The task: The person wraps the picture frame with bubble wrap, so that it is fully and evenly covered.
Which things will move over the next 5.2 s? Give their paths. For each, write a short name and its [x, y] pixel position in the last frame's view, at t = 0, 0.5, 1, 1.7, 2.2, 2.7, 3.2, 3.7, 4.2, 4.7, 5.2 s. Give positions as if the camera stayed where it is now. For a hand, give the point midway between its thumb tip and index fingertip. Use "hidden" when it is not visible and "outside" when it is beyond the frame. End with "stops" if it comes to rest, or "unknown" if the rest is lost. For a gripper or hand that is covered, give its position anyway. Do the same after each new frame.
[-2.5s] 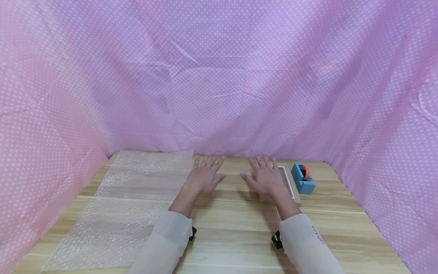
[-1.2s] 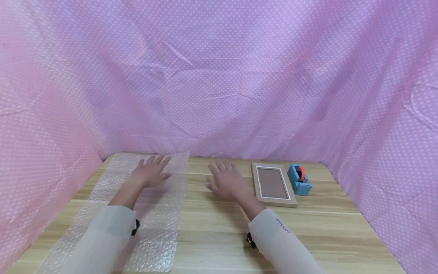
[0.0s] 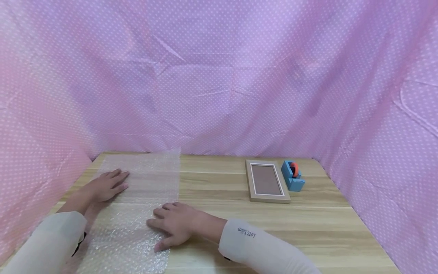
clear bubble wrap sheet: [130, 202] [140, 203] [154, 202] [171, 202] [184, 203] [193, 204] [197, 205] stops
left hand: [122, 181] [133, 180] [146, 179] [162, 180] [168, 183] [167, 188] [164, 193] [163, 198] stops
right hand: [145, 239] [153, 243] [163, 243] [192, 238] [211, 228] [221, 220] [220, 212] [220, 212] [229, 198] [251, 167] [255, 162]

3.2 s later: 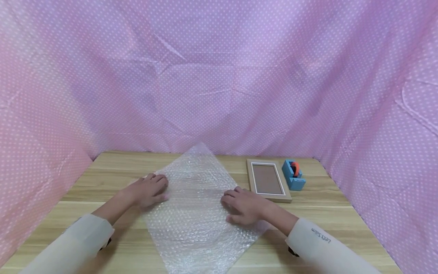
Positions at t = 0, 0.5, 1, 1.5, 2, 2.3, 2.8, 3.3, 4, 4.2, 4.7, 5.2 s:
wooden picture frame: [267, 179] [267, 179] [267, 179] [267, 179] [267, 179] [267, 179] [267, 180] [266, 177] [267, 172] [268, 172] [267, 168] [243, 181]
right hand: [221, 211] [221, 211] [230, 198] [252, 167] [255, 162] [256, 161] [255, 162] [257, 159] [259, 149] [262, 147] [263, 141] [238, 151]

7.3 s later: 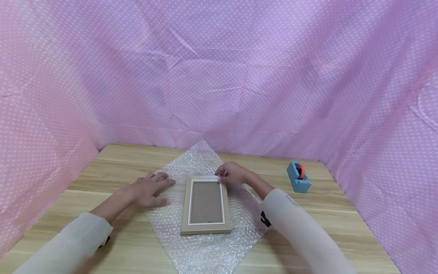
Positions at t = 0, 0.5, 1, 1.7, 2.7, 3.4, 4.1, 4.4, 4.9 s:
clear bubble wrap sheet: [204, 204] [204, 204] [204, 204] [204, 204] [203, 204] [194, 198] stops
left hand: [169, 192] [169, 192] [169, 192] [170, 193] [169, 192] [169, 186] [169, 186] [161, 181] [138, 182]
right hand: [215, 180] [215, 182] [213, 186] [228, 188] [256, 200] [219, 200] [209, 218] [212, 214] [213, 215]

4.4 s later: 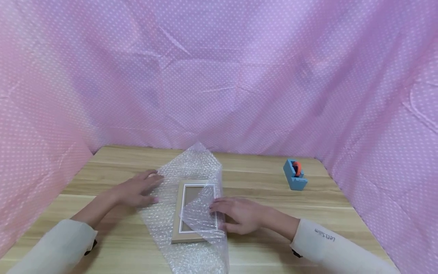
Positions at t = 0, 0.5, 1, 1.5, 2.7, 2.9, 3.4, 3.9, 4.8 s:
clear bubble wrap sheet: [192, 207] [192, 207] [193, 206] [197, 205] [197, 206] [197, 207] [200, 210] [201, 210] [221, 206]
wooden picture frame: [198, 209] [198, 209] [198, 209] [198, 209] [198, 209] [198, 209] [201, 208] [202, 208] [222, 204]
left hand: [157, 189] [132, 191] [158, 178] [198, 180] [201, 194] [197, 194] [184, 203] [185, 204] [207, 198]
right hand: [213, 221] [213, 222] [215, 222] [213, 222] [212, 208] [212, 210] [215, 213] [213, 216] [230, 213]

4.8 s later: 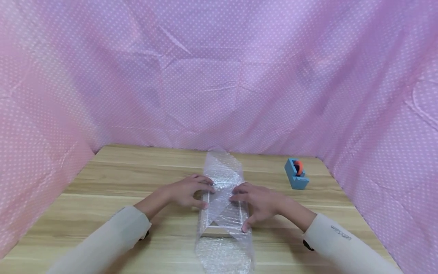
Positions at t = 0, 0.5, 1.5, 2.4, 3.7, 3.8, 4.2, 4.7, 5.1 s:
clear bubble wrap sheet: [224, 209] [230, 209] [232, 208] [231, 214] stops
left hand: [210, 201] [214, 190] [214, 175] [210, 189] [217, 206] [216, 207] [215, 209] [220, 205] [221, 201]
right hand: [234, 216] [241, 218] [242, 219] [242, 216] [242, 204] stops

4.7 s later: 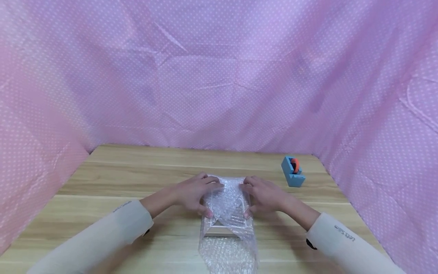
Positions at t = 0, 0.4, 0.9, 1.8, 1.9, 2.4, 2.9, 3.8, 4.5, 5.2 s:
left hand: [216, 203] [218, 199] [219, 200] [221, 202] [221, 202] [221, 201] [219, 201] [222, 205] [222, 209] [221, 214]
right hand: [240, 203] [239, 203] [240, 202] [243, 246] [242, 245] [244, 237] [247, 220] [244, 218] [235, 213] [238, 221]

